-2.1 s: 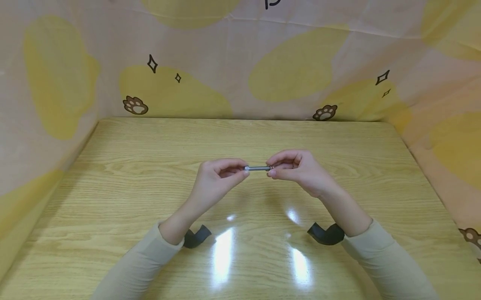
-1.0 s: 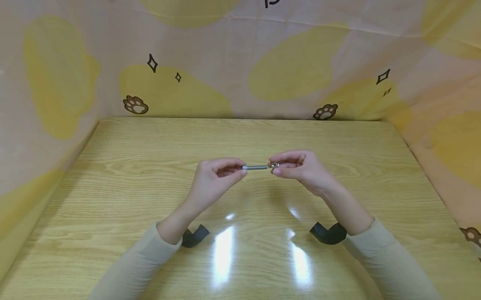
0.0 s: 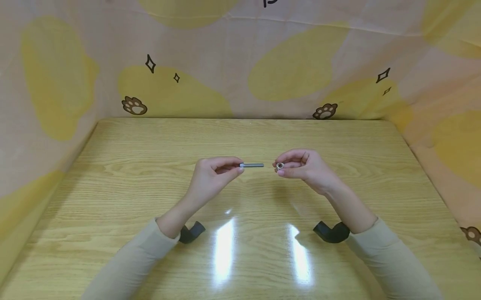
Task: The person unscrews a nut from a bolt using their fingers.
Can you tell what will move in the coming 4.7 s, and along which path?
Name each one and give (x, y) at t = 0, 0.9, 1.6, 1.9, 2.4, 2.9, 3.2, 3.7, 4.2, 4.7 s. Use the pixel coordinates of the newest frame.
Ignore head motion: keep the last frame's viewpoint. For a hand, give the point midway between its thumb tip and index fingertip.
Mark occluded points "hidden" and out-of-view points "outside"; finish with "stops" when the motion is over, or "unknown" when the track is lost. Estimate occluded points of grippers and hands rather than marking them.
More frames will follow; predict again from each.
silver metal bolt: (252, 165) (248, 164) (247, 165) (247, 166) (248, 168) (249, 170) (247, 172) stops
silver hex nut: (280, 166) (282, 167) (283, 168) (281, 169) (278, 168) (274, 169) (271, 172) (267, 173) stops
left hand: (241, 168) (238, 166) (237, 166) (237, 168) (239, 169) (241, 170) (240, 172) (239, 175) stops
right hand: (276, 168) (278, 171) (279, 171) (278, 171) (273, 171) (269, 172) (267, 174) (263, 176) stops

